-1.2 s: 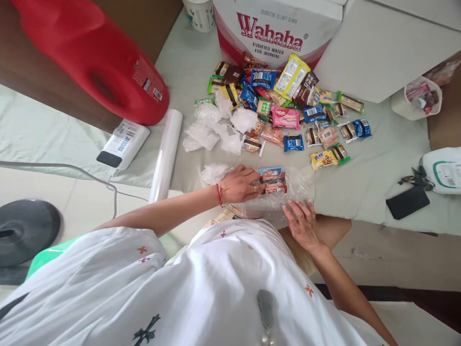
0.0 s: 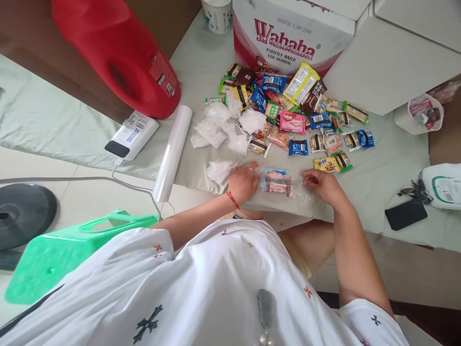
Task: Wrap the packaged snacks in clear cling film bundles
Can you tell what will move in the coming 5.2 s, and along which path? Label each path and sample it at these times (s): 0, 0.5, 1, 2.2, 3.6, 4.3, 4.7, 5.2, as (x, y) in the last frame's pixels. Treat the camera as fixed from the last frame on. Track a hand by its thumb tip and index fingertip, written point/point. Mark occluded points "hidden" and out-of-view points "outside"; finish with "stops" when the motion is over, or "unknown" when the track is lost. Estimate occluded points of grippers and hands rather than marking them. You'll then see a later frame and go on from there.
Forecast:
blue and red snack packet: (277, 183) (278, 181) (273, 182) (275, 180) (281, 170) (313, 201) (460, 106) hidden
clear cling film sheet: (281, 186) (286, 185) (273, 183) (276, 181) (280, 171) (313, 201) (460, 105) hidden
clear cling film sheet: (219, 173) (219, 173) (219, 173) (219, 173) (219, 173) (219, 173) (219, 173) (198, 170)
left hand: (258, 173)/(256, 167) (265, 182)/(281, 178) (264, 182)/(276, 182) (270, 187)/(278, 173) (279, 166)/(269, 156) (272, 179)/(266, 171) (223, 170)/(218, 164) (207, 163)/(203, 164)
right hand: (305, 180)/(301, 176) (302, 182)/(302, 180) (283, 174)/(279, 172) (272, 191)/(280, 170) (285, 175)/(280, 174) (320, 203)/(322, 205) outside (358, 191)/(360, 193)

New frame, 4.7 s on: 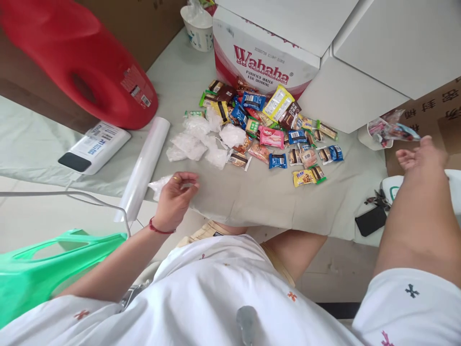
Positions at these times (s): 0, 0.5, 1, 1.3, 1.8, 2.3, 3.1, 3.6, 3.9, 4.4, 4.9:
clear cling film sheet: (158, 186) (150, 186) (143, 186) (193, 185) (279, 195) (270, 198) (270, 206) (259, 207) (257, 207) (261, 199) (263, 191)
clear cling film sheet: hidden hidden hidden (206, 189) (230, 214) (242, 223) (240, 222) (243, 225) (241, 221) (233, 212) (222, 213)
left hand: (202, 186)/(196, 179) (183, 180)/(180, 180) (165, 194)/(154, 180) (189, 192)/(200, 188) (231, 203)/(227, 204) (267, 199)/(259, 203) (259, 196)/(250, 198) (263, 202)/(260, 200) (262, 198)/(255, 197) (251, 187)/(244, 190) unknown
right hand: (428, 130)/(414, 144) (333, 203)/(335, 205) (321, 213)/(324, 215) (295, 207)/(296, 206) (281, 197)/(288, 199) (286, 201)/(280, 201) (289, 207)/(289, 211) (265, 204)/(262, 202) (267, 200)/(267, 200) (278, 193)/(280, 195) (267, 188)/(268, 193)

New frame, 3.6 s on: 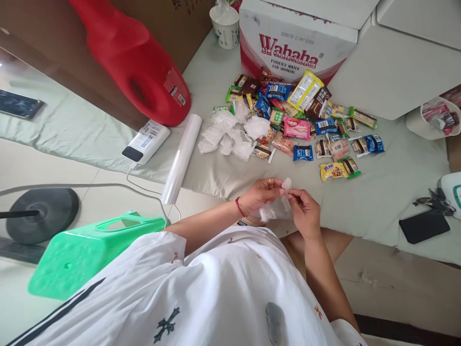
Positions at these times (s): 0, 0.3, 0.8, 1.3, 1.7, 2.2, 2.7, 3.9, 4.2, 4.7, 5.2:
clear cling film sheet: (283, 197) (281, 197) (286, 190) (288, 181) (276, 179) (243, 179) (239, 191) (267, 216) (246, 201) (250, 191) (250, 191)
clear cling film sheet: (267, 213) (265, 210) (257, 201) (246, 201) (237, 201) hidden hidden hidden hidden hidden hidden
bunch of folded cling film pieces: (232, 133) (232, 133) (232, 133) (232, 133) (232, 133) (231, 133) (228, 146) (262, 173) (256, 181) (377, 85) hidden
left hand: (288, 191)/(284, 190) (287, 187)/(278, 188) (276, 176)/(267, 180) unknown
right hand: (289, 195)/(285, 193) (291, 190)/(291, 191) (304, 183)/(305, 187) (293, 176)/(293, 183) (307, 159)/(311, 161) (255, 129)/(246, 125) (246, 172)/(224, 153) (276, 181)/(266, 180) (265, 181)/(259, 175) (358, 95)/(369, 87) unknown

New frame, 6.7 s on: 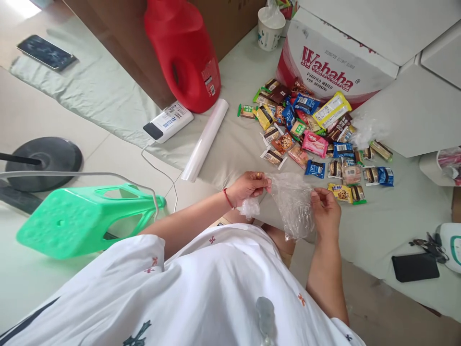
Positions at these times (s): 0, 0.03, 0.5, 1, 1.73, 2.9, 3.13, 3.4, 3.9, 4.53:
pink snack packet: (315, 144) (315, 144) (315, 144) (315, 144) (315, 144) (313, 141) (325, 146) (281, 191) stops
clear cling film sheet: (292, 203) (292, 203) (282, 201) (289, 198) (292, 203) (287, 200) (287, 202) (275, 202) (275, 200) (279, 207)
left hand: (276, 182)/(267, 185) (277, 183)/(269, 187) (283, 191)/(277, 182) (265, 171)/(261, 176) (271, 208)/(271, 199) (266, 204)/(276, 181) (267, 194)/(276, 173) (264, 185)/(273, 170) (259, 166)/(260, 162) unknown
right hand: (314, 192)/(317, 192) (311, 194)/(315, 191) (292, 193)/(291, 191) (328, 197)/(329, 197) unknown

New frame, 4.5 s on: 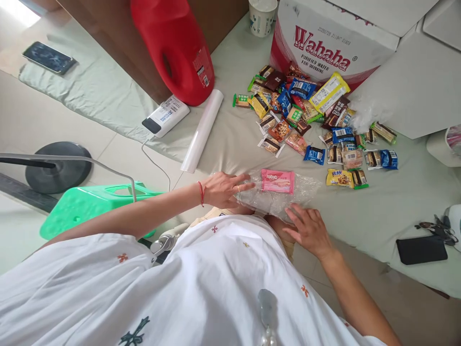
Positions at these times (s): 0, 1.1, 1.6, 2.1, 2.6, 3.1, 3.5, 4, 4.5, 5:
pink snack packet: (277, 182) (274, 175) (281, 176) (284, 176) (276, 171) (276, 175) (275, 171) (283, 184) (283, 191) (310, 219)
clear cling film sheet: (278, 195) (278, 181) (286, 177) (289, 177) (273, 176) (276, 176) (275, 171) (283, 185) (283, 192) (310, 219)
clear cling film sheet: hidden hidden hidden hidden hidden hidden hidden (254, 206) (253, 213) (247, 223)
right hand: (289, 223)/(287, 211) (270, 184)/(266, 175) (304, 175)/(304, 162) (301, 169)/(300, 169) (265, 187)/(268, 172) (282, 199)/(269, 188) (278, 178)/(270, 164) (290, 190)/(291, 175) (284, 200)/(284, 193) (318, 222)/(318, 222)

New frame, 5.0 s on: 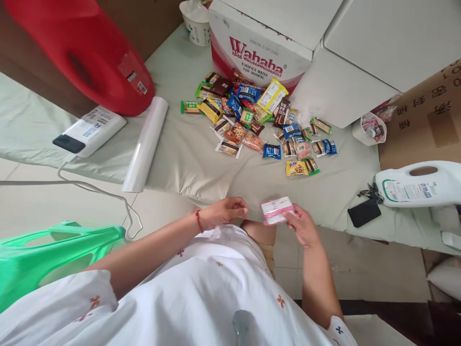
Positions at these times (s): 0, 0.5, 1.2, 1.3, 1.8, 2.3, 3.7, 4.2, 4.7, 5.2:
pink snack packet: (277, 210) (399, 119) hidden hidden hidden hidden hidden hidden hidden hidden
clear cling film sheet: (277, 210) (399, 119) hidden hidden hidden hidden hidden hidden hidden hidden
clear cling film sheet: (213, 232) (211, 223) (262, 197) (268, 194) (268, 190) (271, 188) (266, 192) (259, 189) (260, 204) (267, 200)
left hand: (253, 211)/(246, 212) (225, 195)/(220, 199) (259, 175)/(256, 180) (261, 185)/(258, 184) (253, 183)/(246, 183) (261, 192)/(258, 190) (264, 194)/(260, 198) (263, 191)/(258, 196) (250, 182)/(246, 185) (268, 189)/(260, 194)
right hand: (283, 211)/(285, 212) (404, 113)/(401, 130) (261, 197)/(259, 197) (267, 194)/(264, 195) (277, 186)/(279, 190) (273, 186)/(275, 187) (271, 183)/(271, 195) (262, 189)/(264, 188) unknown

